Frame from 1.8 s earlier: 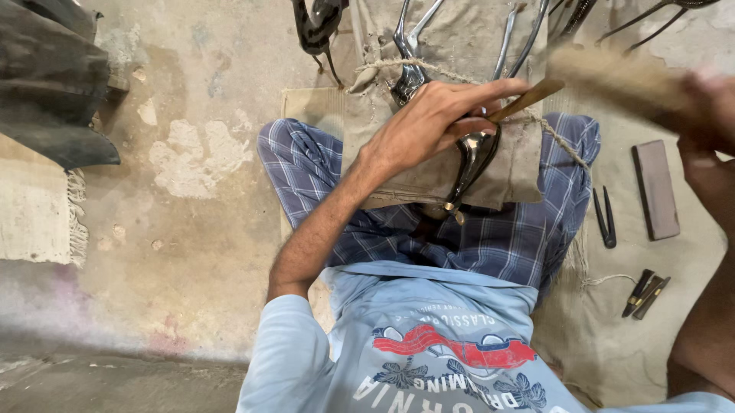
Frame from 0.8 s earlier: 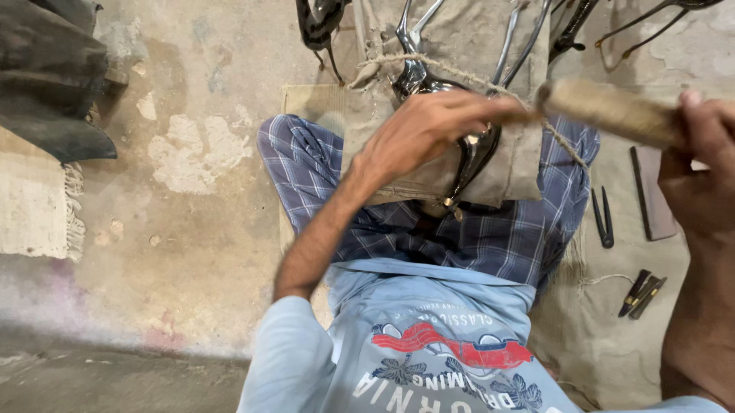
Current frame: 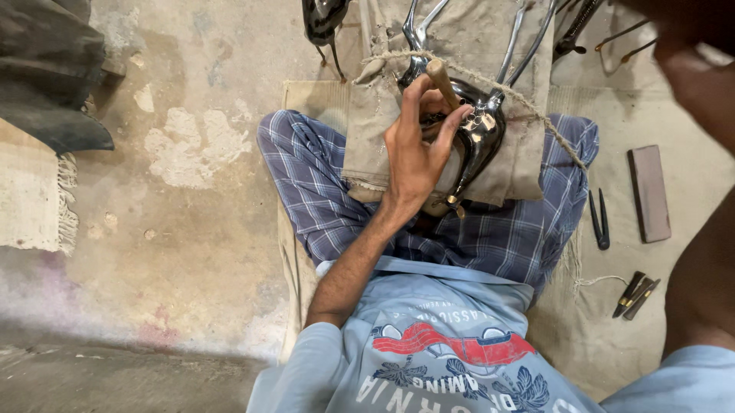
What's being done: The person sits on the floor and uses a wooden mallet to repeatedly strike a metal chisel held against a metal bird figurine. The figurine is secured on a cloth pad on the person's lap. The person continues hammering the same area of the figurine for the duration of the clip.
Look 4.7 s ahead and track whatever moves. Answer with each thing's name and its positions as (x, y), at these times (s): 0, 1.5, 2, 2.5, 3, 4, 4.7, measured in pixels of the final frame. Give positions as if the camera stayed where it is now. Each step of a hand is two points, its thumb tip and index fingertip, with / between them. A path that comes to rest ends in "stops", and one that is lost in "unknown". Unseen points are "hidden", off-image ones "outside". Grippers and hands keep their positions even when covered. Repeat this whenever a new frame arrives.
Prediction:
wooden mallet: (695, 17) (651, 61) (595, 93) (606, 100) (626, 57) (565, 49) (640, 34)
metal chisel: (443, 85) (496, 85) (519, 96) (513, 104) (491, 86) (447, 87) (453, 85)
left hand: (464, 113)/(435, 76) (478, 117)/(493, 66) (492, 132)/(521, 76) (487, 129)/(516, 83) (473, 121)/(479, 74) (452, 110)/(439, 72) (457, 110)/(444, 72)
right hand: (648, 48)/(633, 18) (642, 105)/(682, 61) (631, 152)/(649, 98) (657, 132)/(687, 89) (676, 93)/(684, 40) (669, 60)/(642, 22) (674, 76)/(666, 54)

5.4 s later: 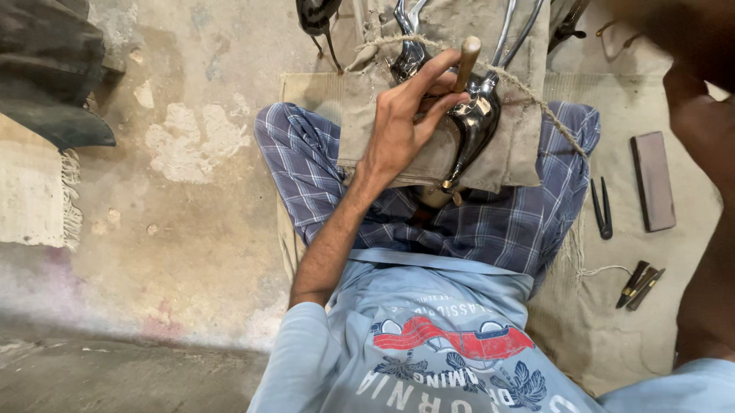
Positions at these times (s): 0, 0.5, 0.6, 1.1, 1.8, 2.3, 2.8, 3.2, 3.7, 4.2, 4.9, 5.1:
wooden mallet: (678, 29) (654, 63) (664, 72) (666, 115) (678, 108) (676, 86) (655, 55) (583, 80) (568, 55) (512, 47) (481, 82) (432, 89)
metal chisel: (465, 65) (497, 74) (512, 84) (528, 107) (521, 100) (516, 89) (479, 83) (469, 99) (452, 93) (427, 94) (410, 112) (413, 108)
left hand: (458, 99)/(457, 55) (476, 107)/(497, 55) (479, 111)/(511, 64) (487, 113)/(543, 85) (482, 109)/(527, 78) (470, 103)/(511, 66) (461, 108)/(470, 72) (455, 116)/(463, 88) (451, 112)/(450, 80) (441, 111)/(431, 83) (435, 115)/(423, 94) (435, 117)/(432, 109)
right hand: (683, 81)/(686, 68) (671, 112)/(701, 54) (657, 126)/(703, 73) (610, 158)/(660, 125) (630, 136)/(651, 105) (641, 121)/(664, 76) (653, 110)/(663, 59) (652, 99)/(641, 52) (649, 71)/(628, 35) (602, 53)/(587, 24) (559, 72)/(542, 39) (544, 92)/(502, 51)

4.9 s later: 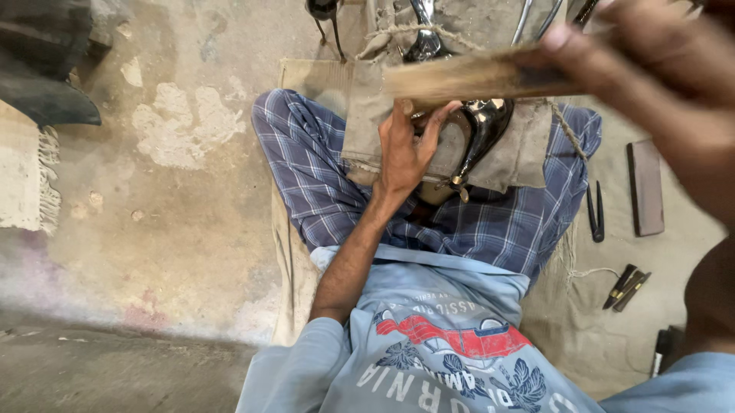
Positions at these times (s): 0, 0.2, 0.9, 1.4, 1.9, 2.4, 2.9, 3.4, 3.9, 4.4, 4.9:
wooden mallet: (505, 76) (455, 81) (492, 74) (561, 24) (568, 16) (694, 21) (702, 44) (711, 67) (653, 89) (622, 116) (594, 135)
metal chisel: (416, 107) (419, 102) (433, 84) (444, 70) (445, 54) (450, 50) (479, 42) (513, 55) (533, 67) (542, 104) (541, 116)
left hand: (441, 111)/(430, 88) (439, 113)/(436, 104) (436, 102)/(422, 86) (453, 94)/(437, 55) (457, 86)/(435, 42) (461, 83)/(442, 36) (471, 78)/(473, 29) (485, 92)/(510, 36) (500, 100)/(538, 47) (501, 109)/(554, 82) (501, 105)/(546, 97)
right hand: (590, 68)/(573, 33) (572, 89)/(535, 44) (619, 50)/(594, 31) (673, 48)/(667, 21) (683, 53)/(680, 25) (684, 56)/(684, 28) (683, 74)/(690, 46) (685, 93)/(694, 68) (656, 142)/(687, 100) (610, 165)/(655, 125) (580, 178)/(623, 142)

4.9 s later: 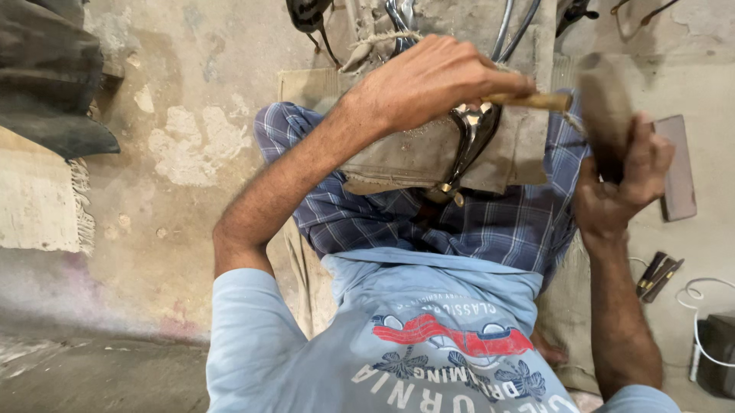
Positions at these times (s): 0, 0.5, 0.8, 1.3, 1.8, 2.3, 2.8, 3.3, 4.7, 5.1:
wooden mallet: (606, 115) (650, 75) (704, 68) (613, 22) (592, 20) (561, 18) (495, 57) (520, 51) hidden (654, 5)
metal chisel: (528, 101) (519, 70) (501, 57) (480, 51) (457, 59) (440, 71) (419, 92) (429, 78) (444, 21) (482, 20)
left hand: (486, 92)/(531, 80) (478, 87)/(516, 44) (459, 84)/(491, 33) (456, 87)/(464, 35) (446, 90)/(442, 48) (440, 94)/(429, 60) (430, 102)/(422, 81) (434, 97)/(429, 69) (451, 64)/(436, 14) (464, 69)/(473, 8)
right hand: (596, 162)/(637, 121) (651, 120)/(666, 71) (660, 92)/(694, 46) (715, 72)/(712, 58) unknown

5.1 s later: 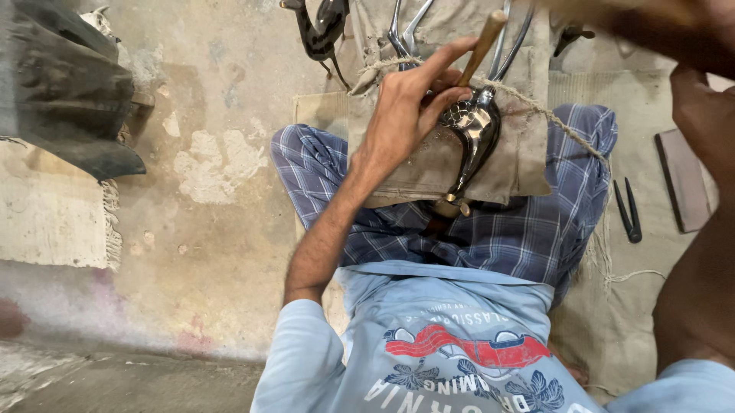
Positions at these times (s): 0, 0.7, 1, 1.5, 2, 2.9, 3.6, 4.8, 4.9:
wooden mallet: (655, 25) (629, 70) (651, 81) (593, 43) outside (648, 31) (668, 32) (376, 153) (363, 137)
metal chisel: (480, 50) (501, 74) (501, 71) (475, 60) (453, 66) (419, 58) (416, 49) hidden hidden
dark metal animal figurine: (472, 119) (472, 119) (472, 119) (472, 119) (472, 119) (472, 119) (472, 119) (424, 110) (418, 114)
left hand: (466, 95)/(471, 40) (468, 109)/(504, 59) (466, 105)/(502, 54) (458, 99)/(469, 47) (449, 95)/(446, 52) (430, 78)/(424, 35) (427, 90)/(412, 30) (370, 133)/(327, 91) (373, 131)/(328, 91)
right hand: (698, 85)/(701, 71) (666, 130)/(688, 75) (658, 119)/(693, 78) (681, 82)/(683, 56) (678, 53)/(671, 37) (637, 83)/(673, 13) (576, 130)/(604, 106) (404, 214)/(416, 182) (393, 212)/(398, 173)

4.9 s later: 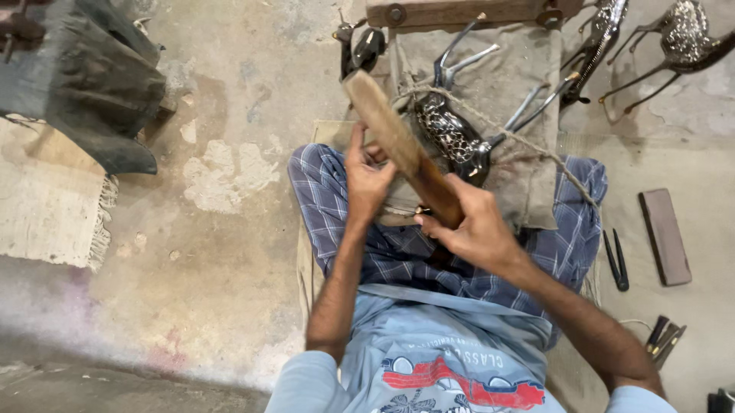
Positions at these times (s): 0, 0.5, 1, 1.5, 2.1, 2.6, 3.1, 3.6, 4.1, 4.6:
wooden mallet: (404, 149) (569, 74) (415, 54) (337, 81) (360, 83) (385, 89) (376, 81) (331, 83) (346, 70) (361, 67)
metal chisel: hidden (403, 118) (403, 128) (404, 130) (405, 130) (413, 131) (403, 130) (404, 133) (409, 126) (408, 127)
left hand: (404, 150)/(367, 110) (427, 137)/(395, 107) (428, 134)/(404, 123) (428, 133)/(406, 125) (432, 135)/(412, 126) (433, 136)/(414, 124) (428, 133)/(407, 123) (428, 133)/(408, 124) (431, 131)/(415, 119) (433, 133)/(413, 114)
right hand: (422, 220)/(431, 185) (529, 126)/(558, 80) (493, 59)/(458, 12) (389, 41)/(354, 32) (425, 42)/(409, 20) (451, 36)/(405, 29) (445, 36)/(406, 29) (417, 51)/(386, 40) (431, 37)/(388, 29) (456, 38)/(403, 24)

